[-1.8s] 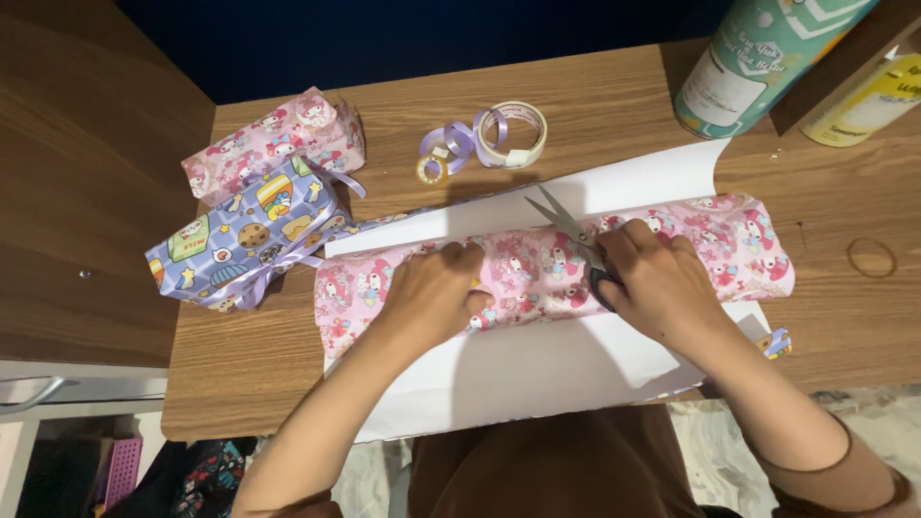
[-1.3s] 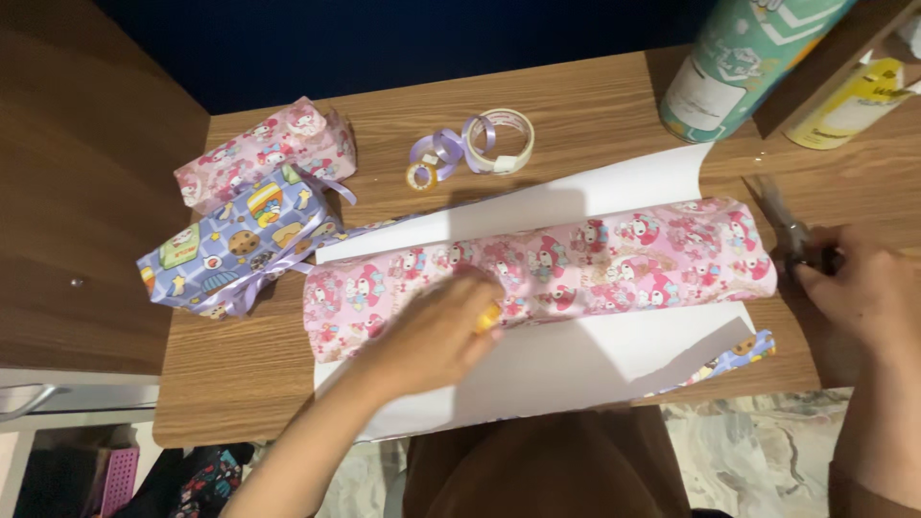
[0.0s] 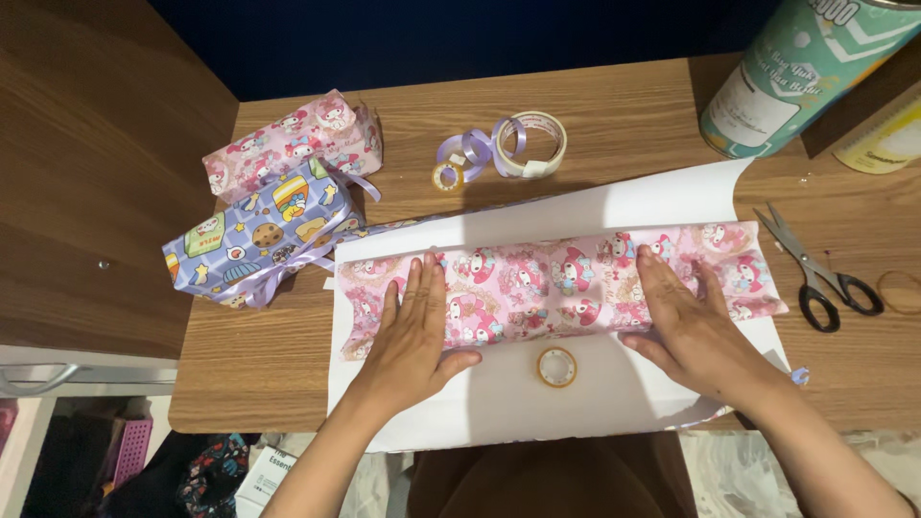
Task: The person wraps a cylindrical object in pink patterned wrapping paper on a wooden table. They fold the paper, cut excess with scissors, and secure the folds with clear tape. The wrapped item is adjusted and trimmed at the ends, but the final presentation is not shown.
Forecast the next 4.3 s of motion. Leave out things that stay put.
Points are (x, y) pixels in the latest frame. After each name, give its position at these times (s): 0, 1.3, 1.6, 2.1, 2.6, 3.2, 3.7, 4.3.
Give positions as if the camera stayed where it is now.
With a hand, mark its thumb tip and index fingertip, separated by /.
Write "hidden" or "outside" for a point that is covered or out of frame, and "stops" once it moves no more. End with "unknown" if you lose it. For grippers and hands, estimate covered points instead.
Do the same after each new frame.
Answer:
long pink paper-wrapped cylinder: (558, 289) (544, 267) (514, 222) (536, 231) (500, 244) (515, 243) (535, 252) (537, 252)
small yellowish clear tape roll: (557, 367) (557, 367) (557, 367) (557, 367) (557, 367) (648, 299) (676, 304) (676, 304)
left hand: (476, 358)/(433, 269) (477, 344)/(471, 243) (471, 317)/(434, 228) (516, 352)/(462, 259) (481, 300)/(455, 241) (509, 303)/(465, 251) (534, 306)/(491, 264) (508, 358)/(527, 279)
right hand: (629, 343)/(647, 260) (658, 290)/(657, 182) (624, 299)/(655, 248) (574, 220)/(615, 183) (552, 238)/(542, 221) (653, 299)/(642, 282) (635, 368)/(610, 316) (615, 346)/(589, 296)

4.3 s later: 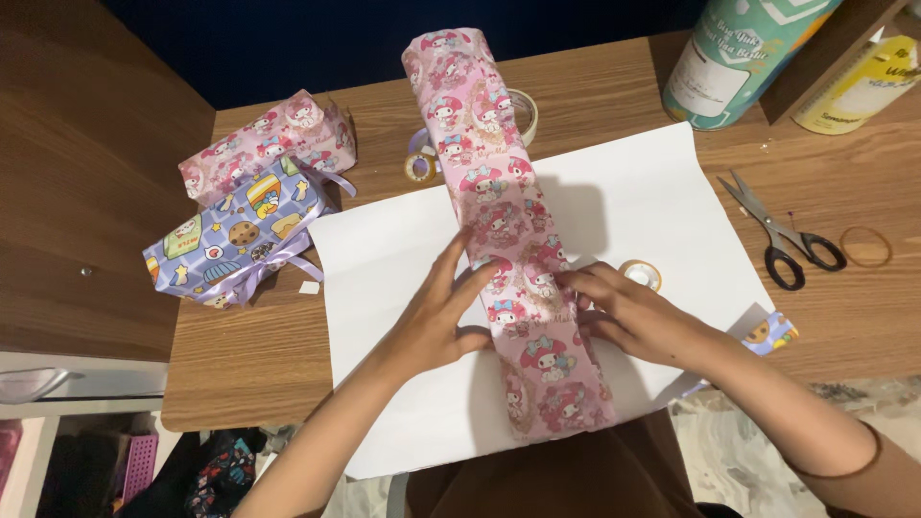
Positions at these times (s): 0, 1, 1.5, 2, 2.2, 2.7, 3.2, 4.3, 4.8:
long pink paper-wrapped cylinder: (508, 237) (510, 236) (510, 234) (512, 235) (514, 234) (499, 245) (435, 287) (459, 268) (462, 266)
small yellowish clear tape roll: (640, 276) (640, 276) (640, 276) (640, 276) (640, 276) hidden hidden (653, 280) (692, 284)
left hand: (489, 344)/(500, 264) (495, 337)/(534, 319) (512, 446)/(555, 375) (482, 227)/(451, 181) (495, 234)/(458, 194) (427, 262)/(419, 234) (401, 325)/(400, 306) (539, 301)/(522, 209) (521, 308)/(497, 214)
right hand: (593, 326)/(564, 278) (593, 350)/(550, 314) (635, 320)/(615, 292) (556, 296)/(569, 243) (548, 283)/(565, 233) (650, 255)/(597, 216) (732, 216)/(677, 185) (651, 304)/(655, 288) (708, 298)/(715, 285)

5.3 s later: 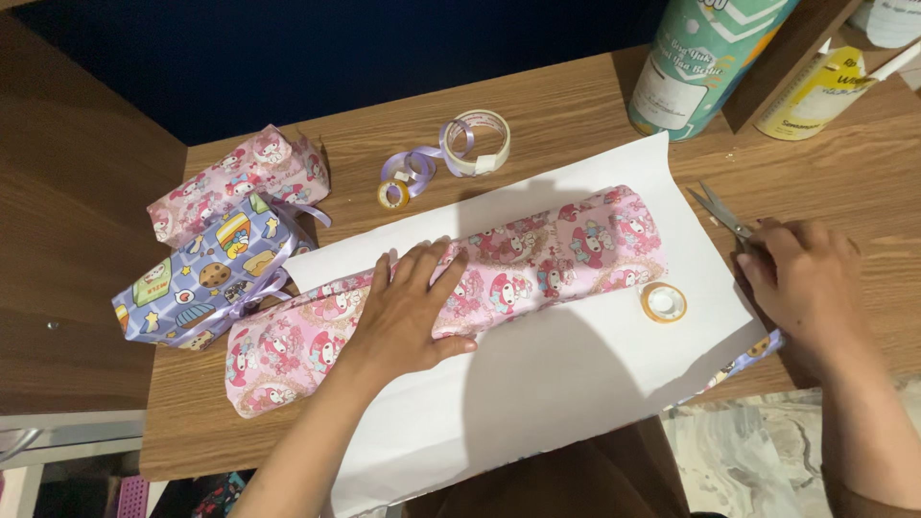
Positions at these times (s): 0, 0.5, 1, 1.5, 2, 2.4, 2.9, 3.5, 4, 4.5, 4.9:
long pink paper-wrapped cylinder: (449, 295) (427, 291) (430, 285) (438, 287) (440, 290) (445, 291) (440, 293) (437, 296) (443, 293) (429, 304) (412, 304)
black-handled scissors: (744, 235) (751, 243) (786, 237) (670, 367) (638, 331) (637, 325) (638, 332) (693, 328) (668, 249) (663, 268) (654, 279)
left hand: (473, 351)/(461, 254) (575, 296)/(565, 233) (571, 293)/(564, 203) (576, 296)/(578, 206) (585, 307)/(580, 294) (592, 292)/(594, 276) (589, 295)/(585, 283) (581, 314)/(591, 233) (505, 327)/(479, 217) (493, 338)/(473, 237) (476, 330)/(461, 227)
right hand: (748, 259)/(757, 235) (762, 274)/(775, 224) (778, 275)/(756, 258) (690, 385)/(659, 393) (637, 342)/(630, 355) (639, 339)/(629, 340) (633, 353)/(631, 351) (684, 354)/(673, 336) (646, 273)/(675, 255) (649, 286)/(668, 266) (646, 303)/(668, 274)

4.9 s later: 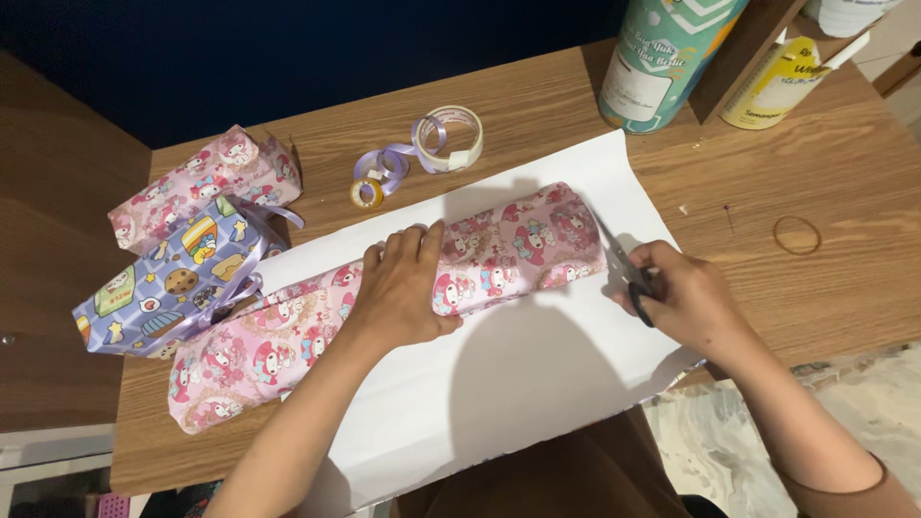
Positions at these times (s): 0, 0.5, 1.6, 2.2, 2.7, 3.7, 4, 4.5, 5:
long pink paper-wrapped cylinder: (389, 302) (386, 303) (379, 304) (379, 303) (379, 308) (362, 317) (364, 314) (359, 318) (364, 304)
black-handled scissors: (627, 270) (611, 249) (593, 248) (660, 227) (672, 234) (647, 241) stops
left hand: (454, 327)/(436, 224) (451, 326)/(433, 225) (498, 314)/(461, 232) (507, 312)/(475, 224) (509, 316)/(490, 269) (474, 337)/(472, 269) (476, 337)/(473, 267) (463, 346)/(469, 263) (414, 349)/(453, 253)
right hand: (621, 295)/(641, 266) (604, 292)/(609, 252) (572, 284)/(605, 232) (644, 263)/(683, 233) (692, 262)/(692, 245) (492, 267)/(478, 228) (506, 260)/(490, 227) (533, 250)/(516, 227) (535, 286)/(531, 252)

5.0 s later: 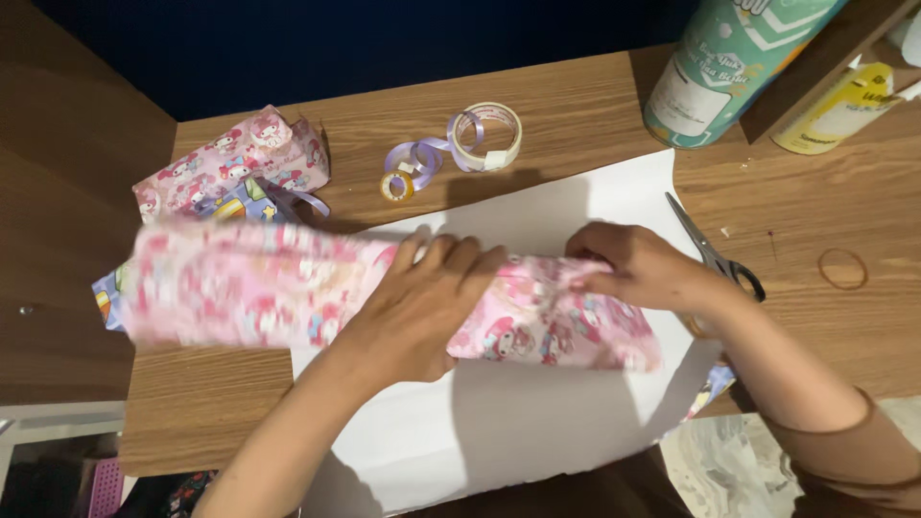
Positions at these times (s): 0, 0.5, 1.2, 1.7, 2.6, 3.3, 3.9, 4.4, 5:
long pink paper-wrapped cylinder: (396, 295) (488, 260) stops
left hand: (446, 346)/(497, 250) (512, 239)/(536, 228) (455, 362)/(493, 282) (467, 360)/(500, 282) (479, 374)/(519, 299) (479, 373)/(525, 322) (482, 350)/(520, 306) (481, 352)/(508, 300) (482, 369)/(518, 309)
right hand: (574, 289)/(571, 253) (550, 342)/(554, 276) (577, 350)/(566, 330) (577, 353)/(568, 333) (582, 345)/(572, 328) (581, 360)/(575, 362) (564, 324)/(545, 281) (544, 344)/(537, 281) (591, 377)/(572, 348)

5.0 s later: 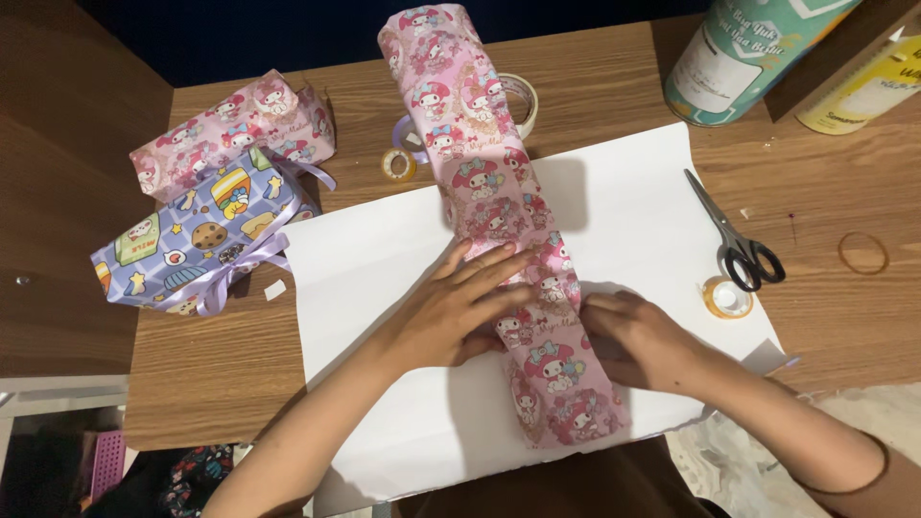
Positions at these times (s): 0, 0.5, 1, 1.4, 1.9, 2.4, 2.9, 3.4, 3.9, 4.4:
left hand: (493, 352)/(534, 293) (496, 352)/(540, 295) (495, 352)/(538, 291) (493, 350)/(538, 290) (491, 342)/(537, 287) (498, 347)/(538, 292) (508, 341)/(542, 298) (505, 351)/(541, 300) (507, 364)/(555, 313) (507, 365)/(550, 307)
right hand: (604, 363)/(586, 333) (566, 417)/(561, 344) (612, 424)/(620, 394) (597, 429)/(598, 397) (625, 406)/(639, 375) (635, 393)/(602, 353) (601, 297)/(583, 274) (624, 323)/(591, 290) (630, 406)/(566, 354) (588, 438)/(554, 369)

